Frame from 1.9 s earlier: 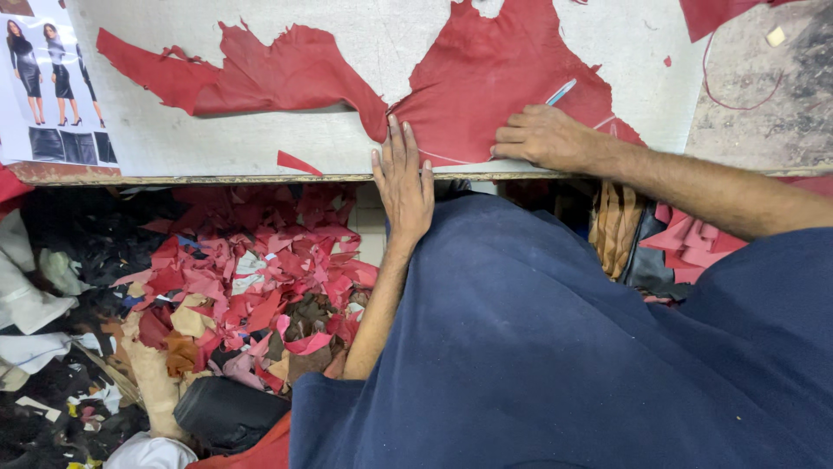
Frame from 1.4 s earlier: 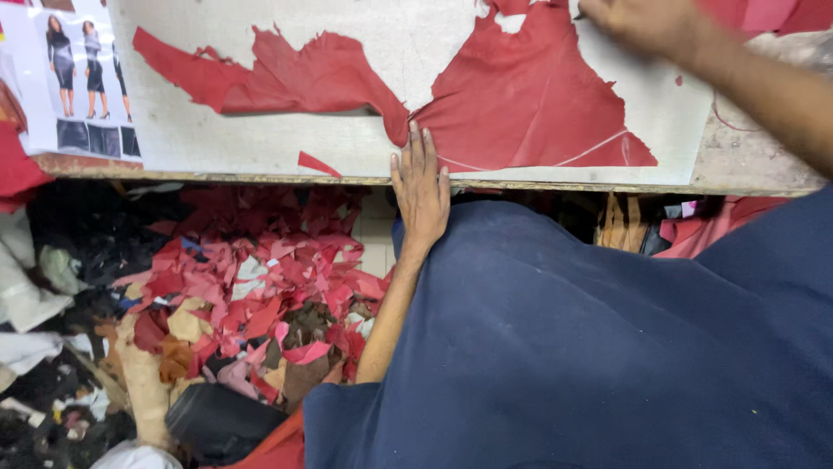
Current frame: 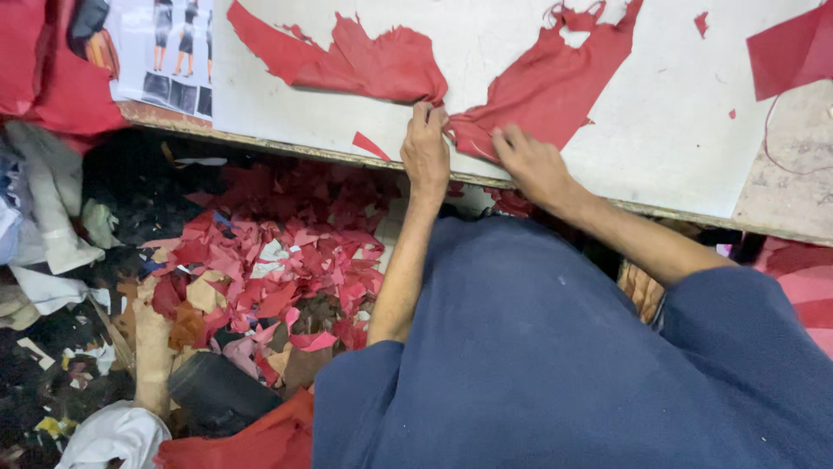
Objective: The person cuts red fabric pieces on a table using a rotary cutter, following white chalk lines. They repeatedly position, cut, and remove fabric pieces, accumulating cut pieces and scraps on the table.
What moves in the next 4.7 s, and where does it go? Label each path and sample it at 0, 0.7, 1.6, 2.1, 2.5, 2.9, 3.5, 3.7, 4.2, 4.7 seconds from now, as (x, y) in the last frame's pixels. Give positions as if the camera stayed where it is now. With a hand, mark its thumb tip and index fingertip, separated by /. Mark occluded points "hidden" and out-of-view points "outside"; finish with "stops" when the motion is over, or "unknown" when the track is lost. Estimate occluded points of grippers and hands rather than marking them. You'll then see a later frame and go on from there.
light blue utility knife: hidden (500, 95) (528, 108) (543, 115) (546, 122) (573, 118) (538, 83) (549, 74) (558, 52) (457, 106)
ragged red leather piece: (377, 65) (378, 61) outside (444, 66) (440, 66) (441, 72) (463, 70) (448, 73) stops
left hand: (443, 121)/(443, 116) (406, 115)/(404, 95) outside (336, 73)/(311, 63) (387, 94)/(351, 26) (532, 180)/(530, 92) (462, 106)/(444, 55) (492, 117)/(480, 57) (556, 162)/(568, 102) (356, 83)/(353, 43)
right hand: (514, 160)/(501, 133) (489, 114)/(498, 94) outside (524, 114)/(546, 108) (524, 117)/(549, 109) (563, 118)/(580, 99) (524, 87)/(545, 82) (536, 81)/(556, 72) (550, 62)/(563, 51) (409, 121)/(400, 110)

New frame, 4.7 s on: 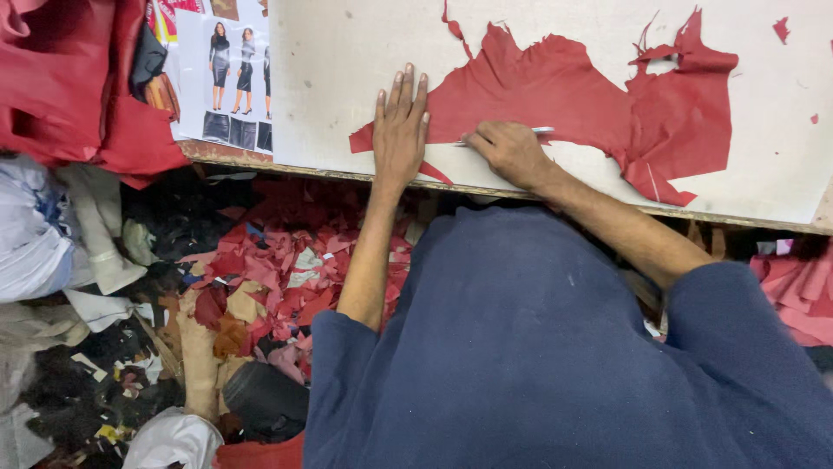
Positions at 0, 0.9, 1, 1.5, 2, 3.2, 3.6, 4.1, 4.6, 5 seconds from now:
light blue utility knife: (531, 132) (751, 127) (758, 132) hidden hidden (531, 79) (572, 73) (601, 111) (516, 136) (455, 154)
left hand: (425, 113)/(423, 75) (425, 114)/(425, 74) (426, 115)/(425, 74) (585, 105)/(605, 68) (584, 133)/(591, 73) (464, 125)/(478, 37) (457, 130)/(487, 49) (445, 86)/(456, 49) (431, 79)/(440, 64) (433, 77)/(441, 59)
right hand: (481, 148)/(471, 138) (662, 147)/(649, 133) (662, 148)/(653, 133) (606, 103)/(610, 89) (634, 172)/(633, 155) (472, 94)/(463, 85) (506, 100)/(501, 90) (598, 132)/(600, 120) (436, 114)/(440, 98) (476, 174)/(478, 159)

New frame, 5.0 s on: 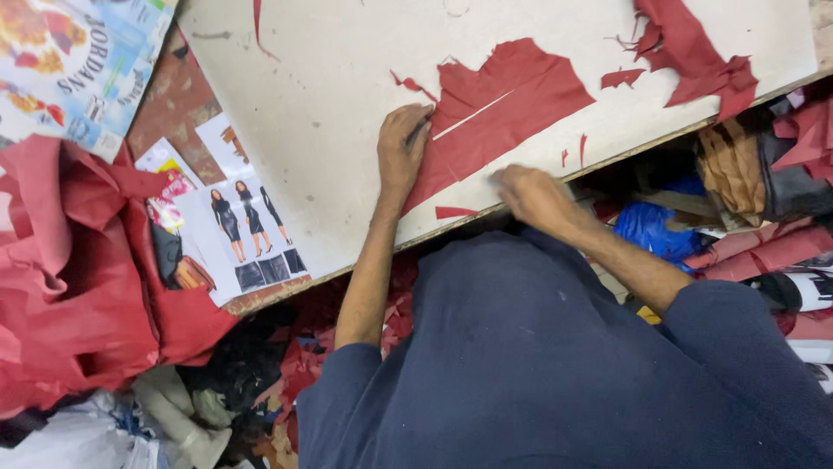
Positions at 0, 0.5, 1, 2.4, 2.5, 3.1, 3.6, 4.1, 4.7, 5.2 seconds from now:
light blue utility knife: (496, 179) (603, 133) (726, 81) outside stops
rectangular red leather panel: (508, 128) (500, 127) (702, 75) hidden hidden hidden hidden hidden hidden hidden
small crumpled red leather scrap: hidden hidden hidden hidden hidden outside (300, 159) (320, 198) (347, 209) (326, 206)
long red leather piece with chalk lines: hidden hidden hidden hidden hidden outside outside outside (152, 61) (190, 90)
left hand: (428, 125)/(429, 107) (560, 87)/(545, 69) (754, 12)/outside (401, 360)/(401, 367) (380, 358)/(374, 363) (276, 199)/(266, 192) (280, 183)/(260, 155) (284, 197)/(250, 156) (323, 209)/(318, 192) (321, 180)/(304, 154)
right hand: (509, 185)/(503, 170) (601, 122)/(595, 98) (745, 74)/(747, 57) (485, 215)/(460, 216) (424, 160)/(401, 157) outside (287, 75)/(274, 73) outside (301, 98)/(299, 93) (291, 98)/(290, 87)

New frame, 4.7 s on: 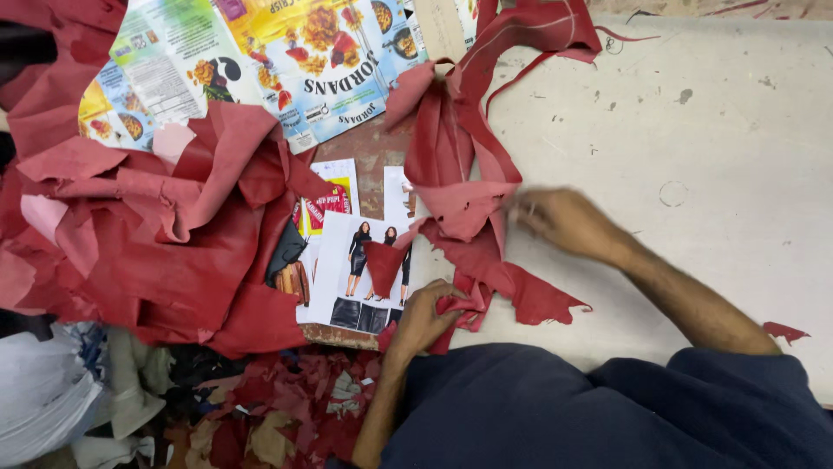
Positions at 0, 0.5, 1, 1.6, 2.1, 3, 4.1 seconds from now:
small crumpled red leather scrap: (458, 307) (441, 293) (426, 261) (371, 216) stops
long red leather piece with chalk lines: (462, 169) (484, 203) (644, 257) (710, 358) outside (802, 261) (750, 229)
left hand: (458, 312)/(463, 295) (472, 287)/(476, 261) (467, 282)/(478, 255) (624, 256)/(686, 258) (700, 189)/(693, 173) (729, 226)/(718, 186) (621, 188)/(602, 164)
right hand: (516, 225)/(511, 216) (512, 224)/(510, 211) (735, 331)/(754, 325) (794, 451)/(784, 428) outside outside (743, 331)/(740, 264)

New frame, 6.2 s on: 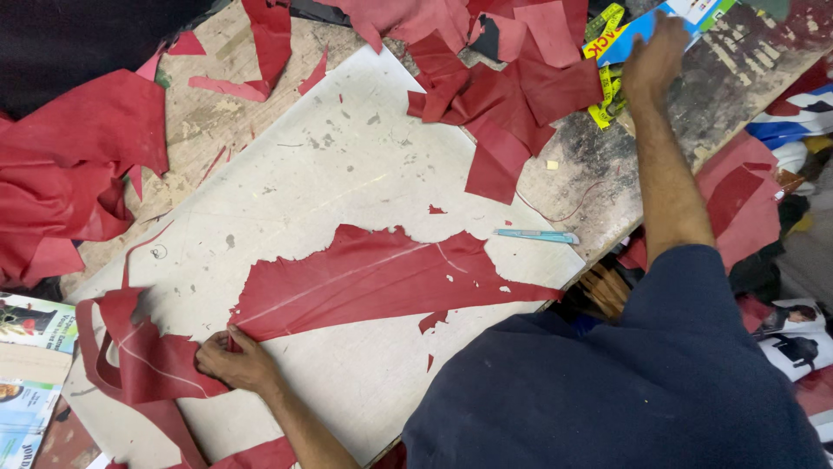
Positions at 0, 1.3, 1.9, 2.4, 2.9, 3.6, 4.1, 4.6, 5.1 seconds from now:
cardboard pattern template with blue printed side: (657, 26) (660, 32) (660, 32) (660, 32) (660, 32) (667, 19) outside (525, 152) (361, 294)
bunch of cut red leather panels: (514, 104) (514, 104) (506, 116) (500, 127) (503, 134) (507, 142) stops
left hand: (233, 326)/(228, 337) (232, 325)/(228, 338) (232, 327)/(228, 338) (232, 326)/(228, 337) (234, 327)/(228, 338) (234, 326)/(229, 338) (233, 326)/(229, 338) (230, 331)/(229, 342) (227, 337)/(209, 346)
right hand: (637, 22)/outside (571, 77)/(576, 42) (537, 78)/(542, 40) (557, 22)/(563, 17) (523, 115)/(526, 88) (673, 23)/(663, 25) outside unknown

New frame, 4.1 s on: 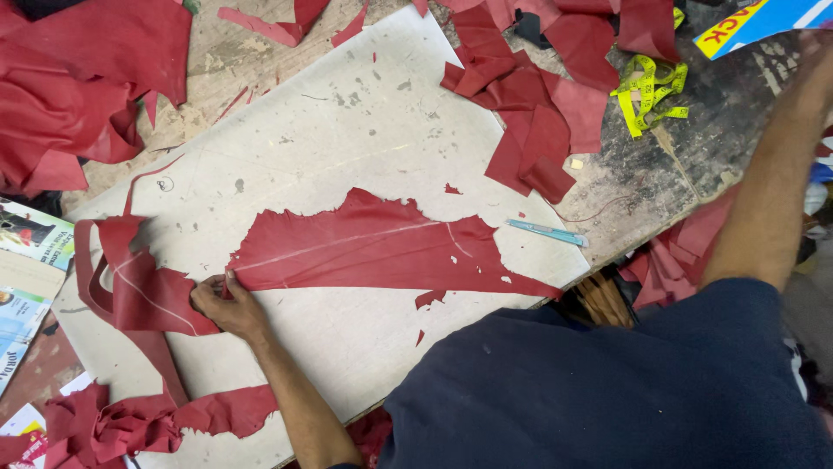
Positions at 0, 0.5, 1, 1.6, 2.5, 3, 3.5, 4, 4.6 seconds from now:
cardboard pattern template with blue printed side: (774, 16) (553, 147) (362, 261) (338, 256) (337, 255) (339, 261) (340, 262) (341, 258) (351, 250)
left hand: (229, 271)/(224, 283) (226, 276)/(223, 287) (223, 281)/(204, 287) (226, 279)/(222, 287) (255, 289)/(245, 276) (251, 298)/(244, 286) (250, 297)/(243, 285) (249, 295)/(245, 280) (308, 264)/(267, 271)

